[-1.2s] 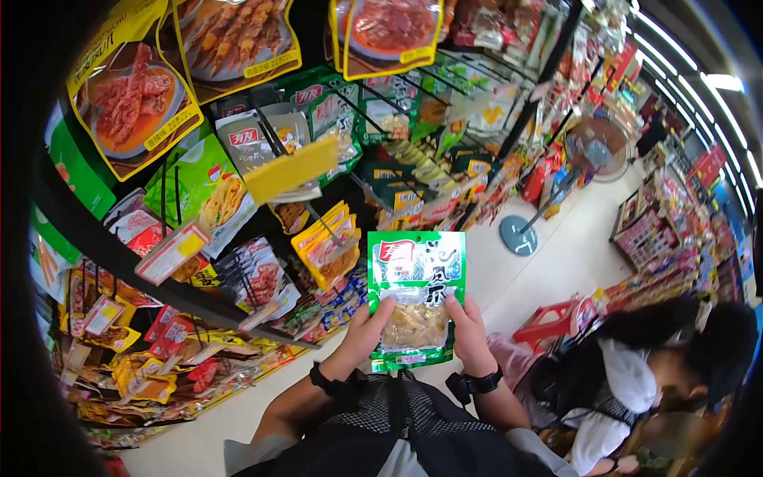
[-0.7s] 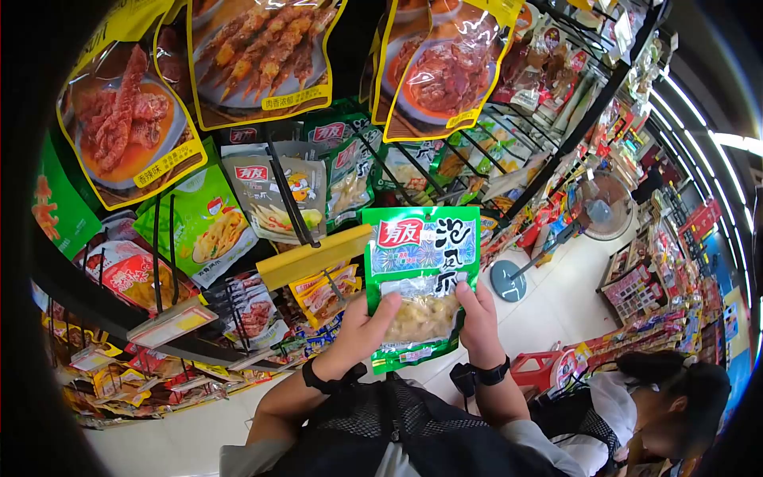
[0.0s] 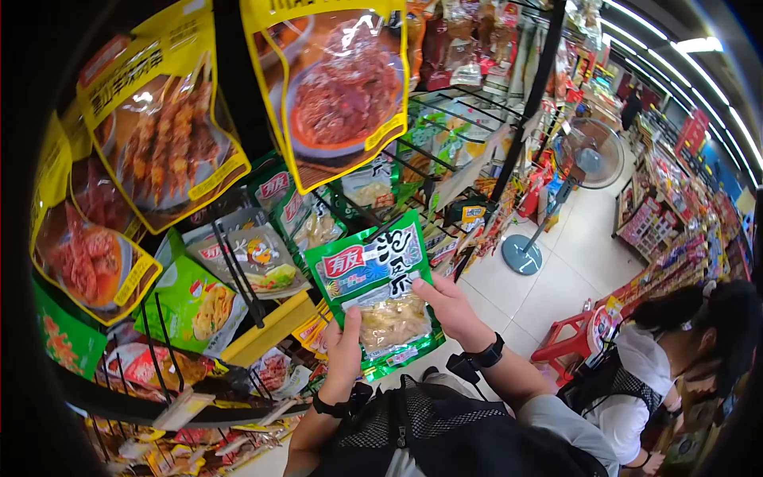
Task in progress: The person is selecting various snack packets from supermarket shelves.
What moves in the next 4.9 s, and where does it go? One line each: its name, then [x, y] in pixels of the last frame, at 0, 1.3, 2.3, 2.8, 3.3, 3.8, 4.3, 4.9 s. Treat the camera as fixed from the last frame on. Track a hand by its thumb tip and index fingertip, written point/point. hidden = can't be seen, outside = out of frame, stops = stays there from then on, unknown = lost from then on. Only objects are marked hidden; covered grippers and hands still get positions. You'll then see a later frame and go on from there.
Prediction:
green pickled chicken feet packet: [379, 296] [377, 279] [357, 256] [364, 263] [358, 254] [401, 239] stops
left hand: [352, 310]/[361, 301] [371, 336]/[377, 335] [380, 314]/[392, 316] [384, 318]/[391, 312] [381, 296]/[375, 279] [384, 280]/[372, 255] [371, 268]/[354, 239] [373, 260]/[359, 238]
right hand: [416, 283]/[401, 277] [431, 311]/[428, 320] [406, 266]/[404, 270] [424, 277]/[422, 266] [386, 252]/[395, 256] [462, 190]/[462, 186] [467, 151]/[464, 145] [463, 158]/[463, 145]

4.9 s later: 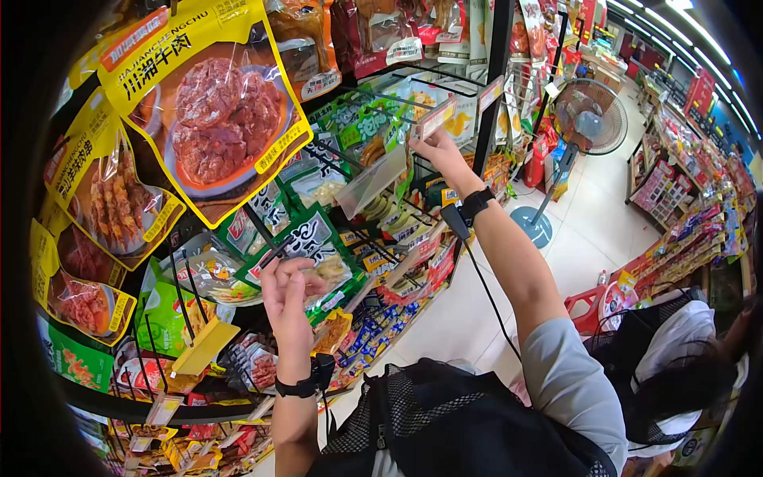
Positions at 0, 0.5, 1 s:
left hand: [295, 275]/[284, 254] [298, 269]/[289, 252] [291, 258]/[277, 235]
right hand: [413, 142]/[416, 127] [416, 133]/[417, 124] [421, 149]/[419, 147]

